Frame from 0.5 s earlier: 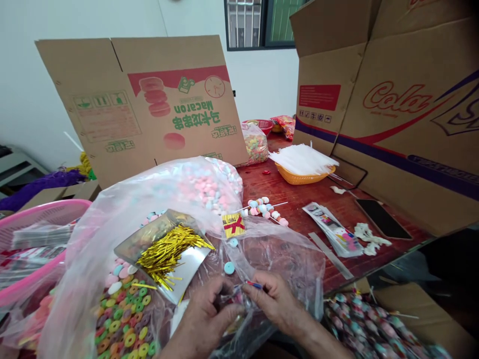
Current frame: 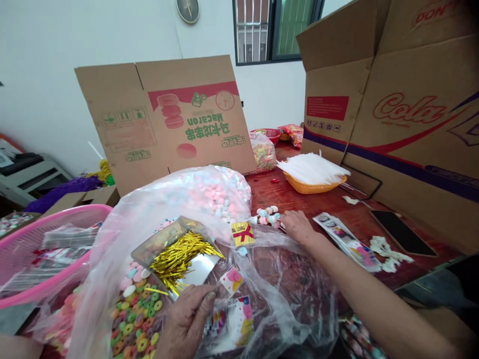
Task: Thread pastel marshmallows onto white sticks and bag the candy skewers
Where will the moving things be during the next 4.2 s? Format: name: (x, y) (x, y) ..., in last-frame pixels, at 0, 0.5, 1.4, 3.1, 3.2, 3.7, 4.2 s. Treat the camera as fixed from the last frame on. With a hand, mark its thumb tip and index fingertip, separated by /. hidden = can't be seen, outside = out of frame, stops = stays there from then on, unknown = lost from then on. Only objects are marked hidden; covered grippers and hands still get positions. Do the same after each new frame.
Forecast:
pastel marshmallow skewer: (275, 220) (280, 268) (270, 304) (244, 320) (243, 314) (239, 322) (236, 320)
clear printed candy bag: (227, 284) (235, 292) (250, 312) (241, 320) (241, 313) (236, 325) (236, 320)
left hand: (211, 298)/(218, 295) (217, 300)/(228, 296) (237, 316)/(244, 297) (251, 343)/(251, 303) (239, 326)/(243, 306) outside/(253, 325) (244, 358)/(246, 297)
right hand: (283, 220)/(281, 223) (321, 273)/(304, 268) (322, 298)/(299, 293) (286, 310)/(288, 324) (286, 318)/(292, 335) (278, 314)/(278, 323) (258, 322)/(256, 328)

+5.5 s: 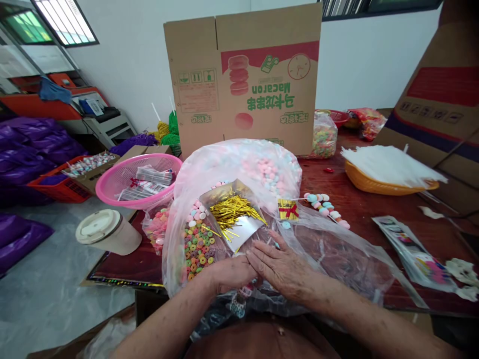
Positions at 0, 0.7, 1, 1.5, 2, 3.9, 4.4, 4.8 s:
pastel marshmallow skewer: (241, 297) (206, 271) (217, 276) (241, 276) (244, 278) (257, 222) outside hidden
clear printed candy bag: (241, 297) (206, 271) (217, 276) (241, 276) (244, 278) (257, 222) outside hidden
clear printed candy bag: hidden hidden hidden hidden hidden hidden (275, 262) (277, 239)
gold twist tie: hidden (230, 224) (237, 234) (249, 241) (249, 245) (259, 244) hidden hidden
right hand: (264, 268)/(251, 260) (233, 226)/(232, 233) (243, 235)/(242, 243) (258, 239)/(260, 249) (253, 248)/(257, 258) (264, 250)/(267, 266) outside outside

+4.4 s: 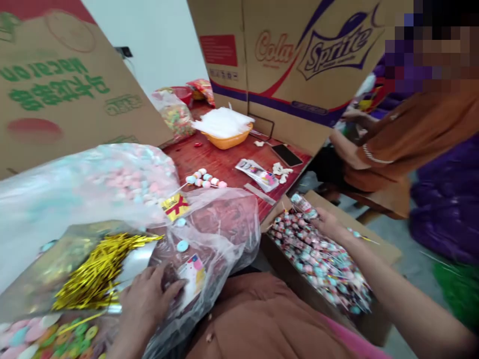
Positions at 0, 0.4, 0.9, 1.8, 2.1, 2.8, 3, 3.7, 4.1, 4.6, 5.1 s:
pastel marshmallow skewer: hidden hidden hidden (207, 189) (201, 203) (188, 263) (185, 277) (191, 289) (190, 280) (192, 293) (192, 287)
clear printed candy bag: (189, 274) (165, 262) (157, 286) (151, 274) (147, 275) (161, 293) (174, 294) (187, 295) (177, 293) (178, 304) (186, 291)
left hand: (177, 276)/(168, 264) (164, 275)/(163, 274) (152, 298)/(155, 295) (133, 308)/(145, 293) (129, 306)/(146, 292) (134, 316)/(156, 297) (182, 313)/(174, 281) (203, 315)/(196, 295) (175, 317)/(171, 278) (190, 329)/(182, 317) (191, 303)/(181, 290)
right hand: (303, 215)/(303, 213) (311, 192)/(306, 186) (149, 287)/(156, 292) (205, 191)/(207, 186) (218, 197)/(219, 201) (213, 238)/(211, 247) (206, 249)/(209, 259) (211, 261)/(217, 269) (212, 253)/(221, 258) (219, 263)/(222, 272) (215, 270)/(226, 275)

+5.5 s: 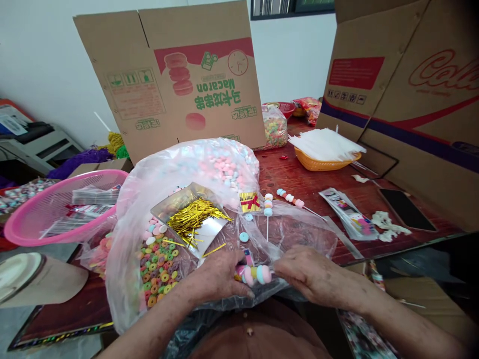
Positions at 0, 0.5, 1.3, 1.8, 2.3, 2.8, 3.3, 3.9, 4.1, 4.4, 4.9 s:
pastel marshmallow skewer: (251, 274) (246, 270) (248, 270) (249, 271) (234, 275) (238, 281) (240, 282) (238, 285) (235, 292) (226, 294) (229, 278)
clear printed candy bag: (241, 272) (238, 271) (244, 271) (248, 272) (229, 278) (235, 283) (238, 282) (239, 284) (235, 292) (226, 294) (229, 278)
left hand: (255, 296)/(247, 269) (237, 287)/(237, 263) (256, 305)/(249, 285) (258, 282)/(250, 273) (229, 313)/(231, 297) (237, 317)/(242, 296) (251, 309)/(246, 293) (243, 299)/(241, 288) (245, 283)/(246, 290) (250, 266)/(246, 266) (238, 259)/(241, 259)
right hand: (281, 272)/(283, 283) (272, 267)/(281, 278) (269, 268)/(268, 269) (261, 271)/(260, 276) (268, 257)/(269, 265) (269, 257)/(266, 263) (271, 272)/(271, 281) (266, 268)/(265, 275) (267, 255)/(255, 247) (256, 258)/(239, 249) (234, 274)/(236, 277)

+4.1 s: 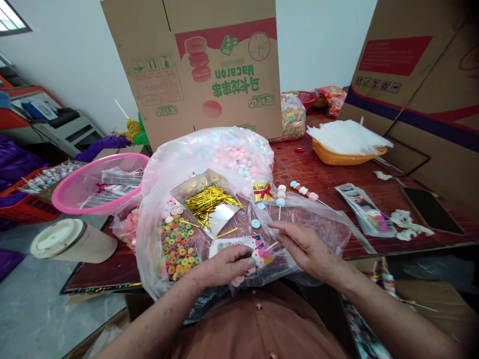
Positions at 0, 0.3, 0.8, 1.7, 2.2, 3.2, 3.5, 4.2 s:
pastel marshmallow skewer: (247, 267) (240, 268) (242, 255) (218, 284) (205, 254) (219, 267) (218, 284) (229, 242)
clear printed candy bag: (247, 267) (240, 268) (242, 255) (218, 284) (205, 254) (219, 267) (218, 284) (229, 242)
gold twist tie: hidden hidden hidden (226, 235) (226, 235) (221, 239) (234, 251) (247, 217)
left hand: (258, 260)/(257, 267) (263, 245)/(258, 246) (251, 239)/(253, 240) (244, 258)/(238, 274) (205, 258)/(214, 256) (222, 238)/(227, 253) (234, 254)/(236, 254) (214, 223)/(236, 252)
right hand: (280, 236)/(269, 229) (269, 239)/(254, 229) (247, 251)/(248, 255) (242, 260)/(230, 256) (227, 237)/(231, 255) (228, 240)/(228, 241) (229, 258)/(231, 272) (244, 226)/(245, 238)

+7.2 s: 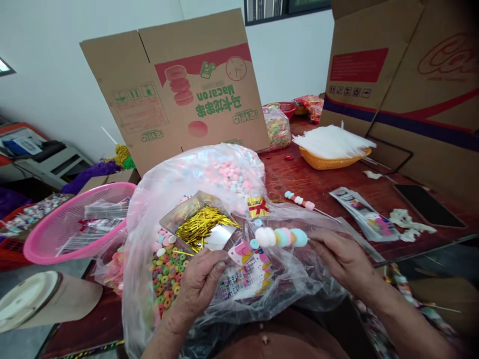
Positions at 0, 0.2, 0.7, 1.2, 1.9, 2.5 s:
pastel marshmallow skewer: (281, 237) (279, 248) (272, 255) (247, 260) (241, 260) (243, 255)
clear printed candy bag: (237, 255) (241, 256) (250, 253) (221, 236) (215, 232) (225, 244)
left hand: (220, 265)/(230, 262) (223, 264)/(232, 260) (240, 254)/(237, 257) (214, 219)/(220, 217) (210, 225)/(230, 215) (214, 221)/(231, 227)
right hand: (312, 244)/(301, 239) (325, 259)/(307, 254) (311, 271)/(305, 276) (278, 279)/(281, 295) (260, 278)/(266, 296) (275, 276)/(266, 278)

